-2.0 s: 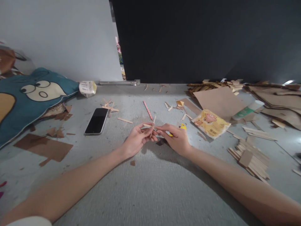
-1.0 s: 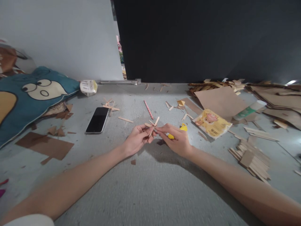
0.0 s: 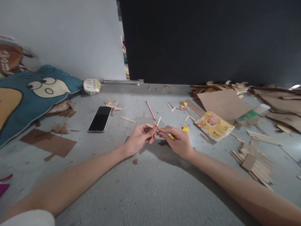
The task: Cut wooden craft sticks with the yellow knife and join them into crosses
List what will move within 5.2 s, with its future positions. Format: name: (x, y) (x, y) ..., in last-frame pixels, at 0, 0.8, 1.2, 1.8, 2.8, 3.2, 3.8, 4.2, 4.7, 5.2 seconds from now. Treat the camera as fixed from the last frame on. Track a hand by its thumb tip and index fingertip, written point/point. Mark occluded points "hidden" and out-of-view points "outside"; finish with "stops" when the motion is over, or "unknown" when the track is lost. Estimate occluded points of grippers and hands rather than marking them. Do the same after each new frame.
left hand: (159, 129)/(157, 132) (158, 127)/(157, 124) (157, 125)/(156, 133) (157, 126)/(155, 135) (157, 127)/(156, 131) (160, 128)/(157, 130) (158, 129)/(156, 138) (156, 126)/(154, 134) (158, 128)/(154, 135) (154, 124)/(154, 126)
right hand: (160, 133)/(156, 132) (160, 127)/(157, 132) (160, 128)/(156, 134) (160, 129)/(158, 136) (158, 129)/(160, 140) (158, 128)/(160, 139) (156, 130)/(160, 142) (158, 129)/(160, 140) (161, 131)/(161, 131) (162, 132)/(162, 139)

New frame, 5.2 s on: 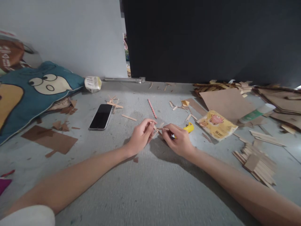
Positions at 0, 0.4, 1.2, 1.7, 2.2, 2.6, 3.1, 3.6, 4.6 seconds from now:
left hand: (155, 122)/(155, 125) (158, 124)/(155, 128) (160, 136)/(157, 127) (157, 126)/(158, 127) (159, 128)/(157, 132) stops

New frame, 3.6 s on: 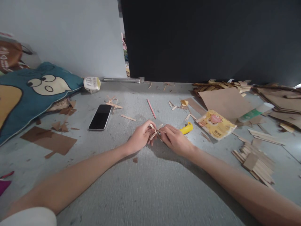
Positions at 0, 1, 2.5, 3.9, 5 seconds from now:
left hand: (157, 128)/(155, 131) (157, 127)/(155, 130) (158, 125)/(156, 127) (160, 131)/(163, 127) (161, 132)/(165, 129)
right hand: (160, 134)/(158, 138) (160, 133)/(158, 137) (162, 131)/(159, 133) (163, 132)/(154, 121) (163, 133)/(155, 120)

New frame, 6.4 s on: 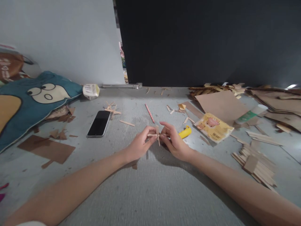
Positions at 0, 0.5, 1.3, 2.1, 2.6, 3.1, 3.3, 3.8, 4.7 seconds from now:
left hand: (158, 136)/(158, 133) (159, 137)/(157, 137) (158, 135)/(159, 133) (157, 137)/(165, 132) (158, 138)/(165, 131) (158, 135)/(160, 136) (157, 137)/(160, 139) (156, 132)/(152, 134) (155, 129)/(152, 133)
right hand: (162, 135)/(158, 123) (161, 138)/(158, 129) (161, 136)/(160, 130) (162, 137)/(160, 132) (162, 138)/(160, 134) (162, 136)/(161, 135) (162, 137)/(160, 135) (158, 140)/(152, 134) (161, 134)/(156, 129)

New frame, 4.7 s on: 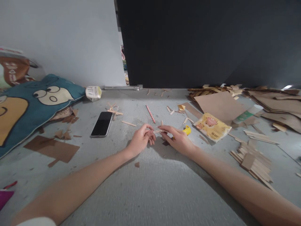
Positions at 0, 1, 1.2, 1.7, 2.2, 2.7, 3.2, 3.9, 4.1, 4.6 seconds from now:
wooden craft stick cross: (161, 131) (157, 128) (156, 127) (156, 129) (157, 129) (158, 129) stops
yellow utility knife: (184, 132) (176, 140) (177, 144) (168, 145) (163, 148) stops
left hand: (156, 129)/(153, 132) (147, 129)/(147, 135) (146, 129)/(145, 137) (148, 131)/(146, 139) (150, 134)/(147, 141) (150, 134)/(148, 141) (150, 134)/(148, 141) (151, 135)/(149, 141) (152, 135)/(148, 141) (152, 132)/(149, 141)
right hand: (162, 134)/(157, 129) (181, 139)/(176, 134) (183, 143)/(180, 141) (169, 146)/(167, 137) (165, 152)/(160, 137) stops

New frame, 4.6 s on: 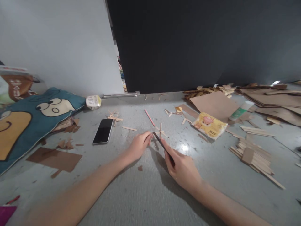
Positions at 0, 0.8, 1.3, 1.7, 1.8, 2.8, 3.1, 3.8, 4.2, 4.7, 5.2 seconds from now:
yellow utility knife: (165, 149) (164, 148) (165, 145) (163, 147) (164, 146) (164, 145) (166, 143) (166, 145) stops

